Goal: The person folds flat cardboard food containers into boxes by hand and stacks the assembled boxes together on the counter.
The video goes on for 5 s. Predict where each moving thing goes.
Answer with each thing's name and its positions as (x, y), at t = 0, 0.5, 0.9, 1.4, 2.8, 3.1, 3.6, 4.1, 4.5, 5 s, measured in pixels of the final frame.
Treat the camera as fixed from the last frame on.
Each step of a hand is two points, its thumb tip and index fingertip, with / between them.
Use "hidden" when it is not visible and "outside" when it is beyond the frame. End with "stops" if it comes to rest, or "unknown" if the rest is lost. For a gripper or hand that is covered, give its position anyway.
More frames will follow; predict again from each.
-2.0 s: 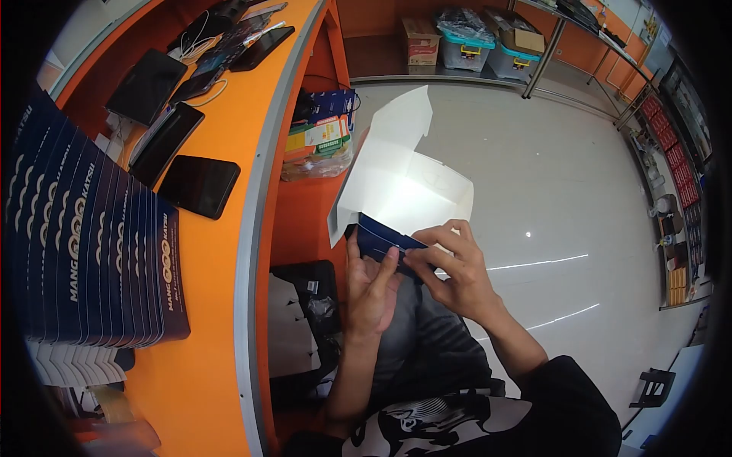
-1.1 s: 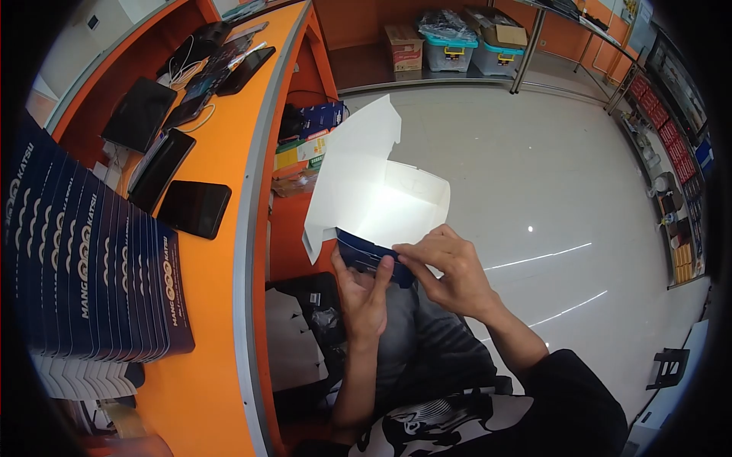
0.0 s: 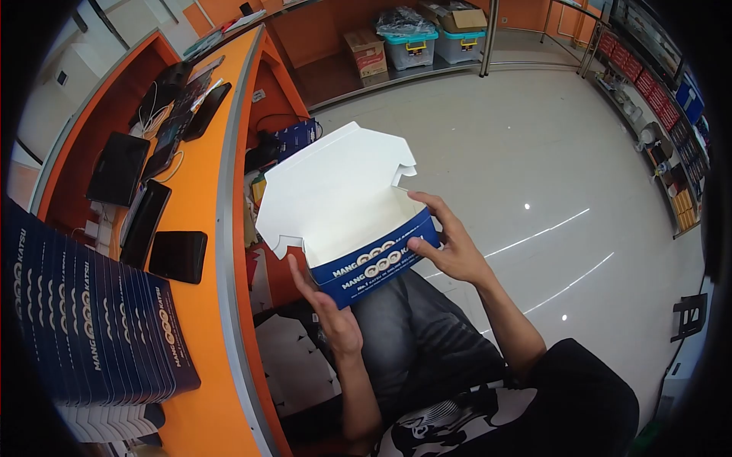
blue and white cardboard food box: (355, 228) (354, 230) (351, 228) (348, 227) (344, 146) hidden hidden hidden hidden hidden
left hand: (307, 289)/(293, 257) (313, 282)/(300, 259) (323, 289)/(296, 261) (320, 292)/(289, 266) (383, 275)/(256, 208) unknown
right hand: (407, 242)/(411, 194) (405, 248)/(407, 197) (420, 219)/(400, 196) (414, 239)/(406, 206) (480, 223)/(510, 133) (474, 167)/outside unknown

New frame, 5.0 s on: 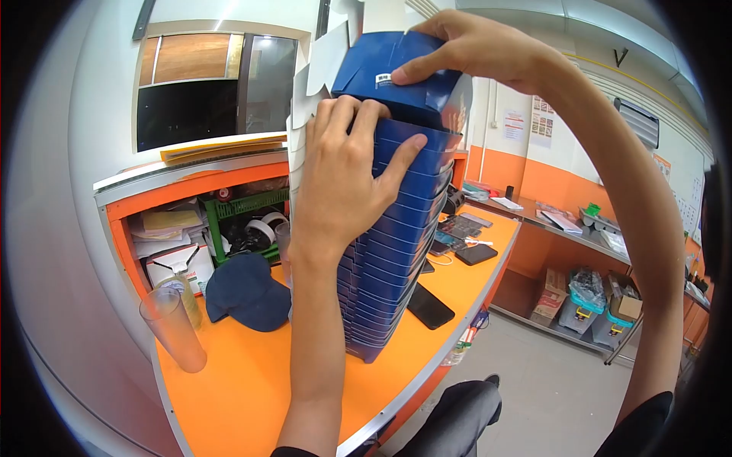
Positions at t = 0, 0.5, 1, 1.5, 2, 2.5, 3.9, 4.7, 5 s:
blue and white cardboard food box: (398, 78) (407, 80) (399, 83) (394, 81) (389, 81) (389, 89) (418, 106) (457, 117) (450, 116)
left hand: (420, 141)/(380, 120) (422, 143)/(385, 122) (414, 140)/(380, 121) (420, 154)/(398, 133) (415, 148)/(393, 131) (425, 156)/(396, 130) (434, 143)/(406, 133) (440, 147)/(428, 100) (444, 150)/(425, 99)
right hand: (399, 86)/(410, 69) (404, 96)/(410, 71) (389, 99)/(402, 69) (384, 93)/(395, 72) (387, 103)/(395, 76) (388, 112)/(394, 76) (364, 93)/(362, 102) (434, 87)/(431, 116) (435, 86)/(430, 105)

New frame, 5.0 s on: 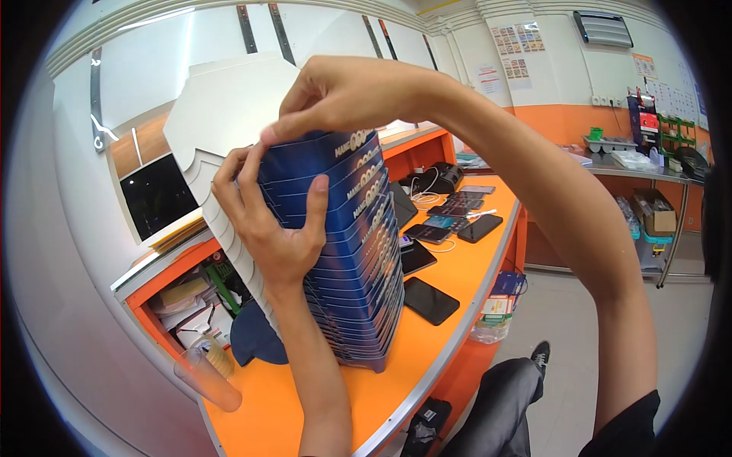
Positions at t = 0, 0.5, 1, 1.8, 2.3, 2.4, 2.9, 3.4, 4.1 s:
left hand: (322, 177)/(276, 144) (316, 172)/(249, 146) (310, 169)/(265, 150) (305, 168)/(270, 150) (303, 170)/(269, 158) (302, 171)/(268, 160) (301, 170)/(269, 161) (299, 169)/(269, 158) (309, 170)/(280, 160)
right hand: (276, 128)/(296, 138) (263, 139)/(284, 143) (257, 136)/(274, 140) (304, 119)/(304, 119) (290, 149)/(297, 152) (288, 150)/(296, 152) (270, 147)/(281, 140) (273, 104)/(289, 113) (365, 110)/(360, 115)

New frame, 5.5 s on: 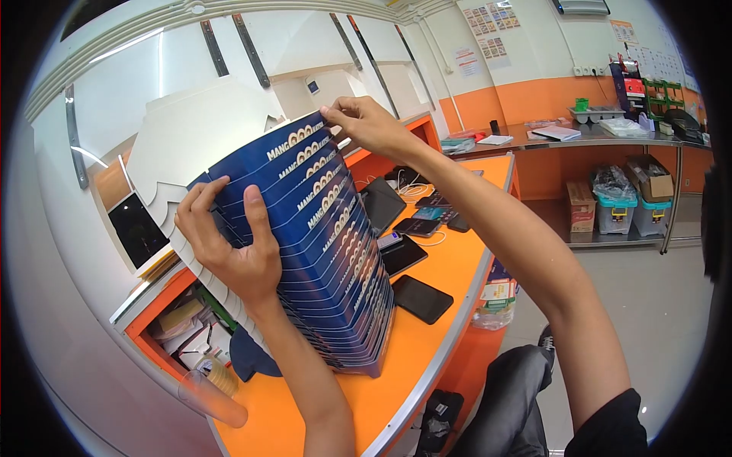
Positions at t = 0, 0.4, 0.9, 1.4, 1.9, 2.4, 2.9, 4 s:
blue and white cardboard food box: (256, 154) (255, 150) (287, 145) (433, 174) hidden hidden hidden hidden
blue and white cardboard food box: hidden hidden hidden hidden (404, 415) (393, 417) (397, 419) (435, 399)
left hand: (250, 188)/(227, 182) (250, 188)/(227, 180) (254, 185)/(222, 171) (453, 178)/(411, 162) (438, 410)/(425, 403) (415, 441)/(406, 431) (416, 445)/(408, 433) (430, 406)/(426, 401)
right hand: (320, 108)/(323, 127) (329, 117)/(332, 126) (492, 398)/(489, 393) (491, 432)/(491, 424) (498, 429)/(498, 419) (493, 421)/(493, 411) (492, 423)/(490, 414) (479, 425)/(485, 406)

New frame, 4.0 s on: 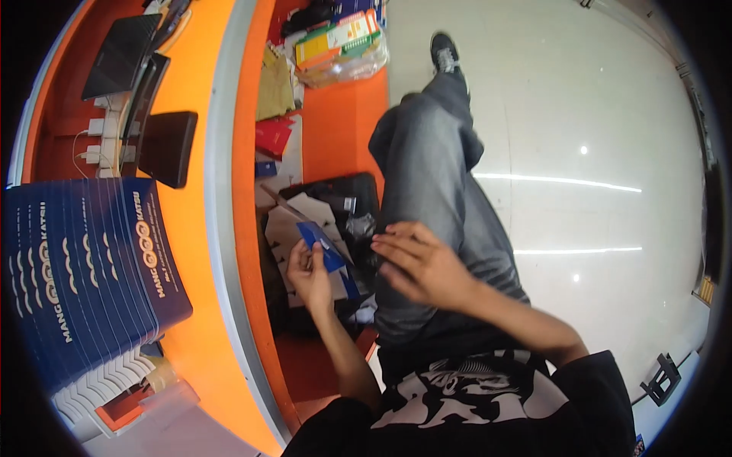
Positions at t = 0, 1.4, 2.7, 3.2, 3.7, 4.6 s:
blue and white cardboard food box: (315, 238) (373, 163) (424, 135) hidden hidden (493, 94)
left hand: (317, 246)/(309, 239) (514, 246)/(523, 239) (545, 285)/(551, 242) unknown
right hand: (387, 281)/(381, 247) (525, 278)/(531, 245) (573, 238)/(564, 196) unknown

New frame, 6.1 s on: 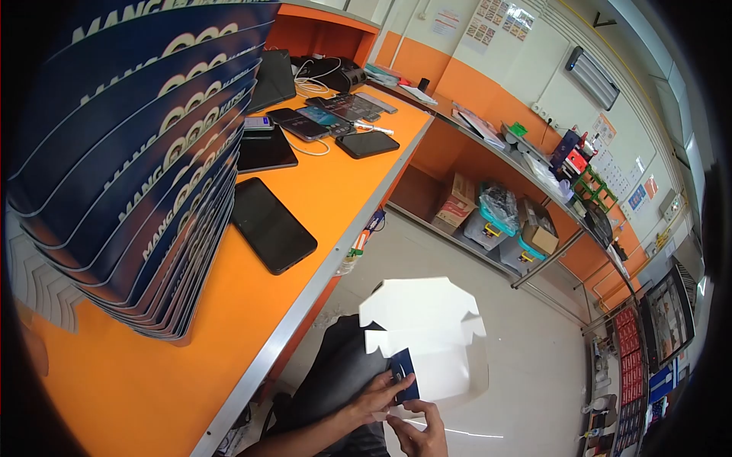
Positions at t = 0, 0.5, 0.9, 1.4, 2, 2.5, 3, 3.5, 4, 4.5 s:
blue and white cardboard food box: (429, 343) (421, 337) (414, 330) (427, 334) (431, 344) (458, 376) (455, 387) (455, 397) (360, 404) (394, 391)
left hand: (412, 376)/(415, 377) (409, 377)/(411, 368) (417, 393)/(411, 370) (421, 401)/(415, 367) (430, 409)/(408, 373) (419, 410)/(416, 378) (419, 408)/(413, 375) (410, 409)/(413, 369) (300, 384)/(304, 370) (380, 433)/(360, 395)
right hand: (392, 422)/(393, 414) (399, 422)/(403, 415) (430, 407)/(435, 398) (426, 411)/(425, 406) (422, 420)/(438, 399) (444, 395)/(449, 391) (436, 405)/(439, 401) (423, 409)/(435, 394) (437, 398)/(433, 390) (434, 395)/(431, 386)

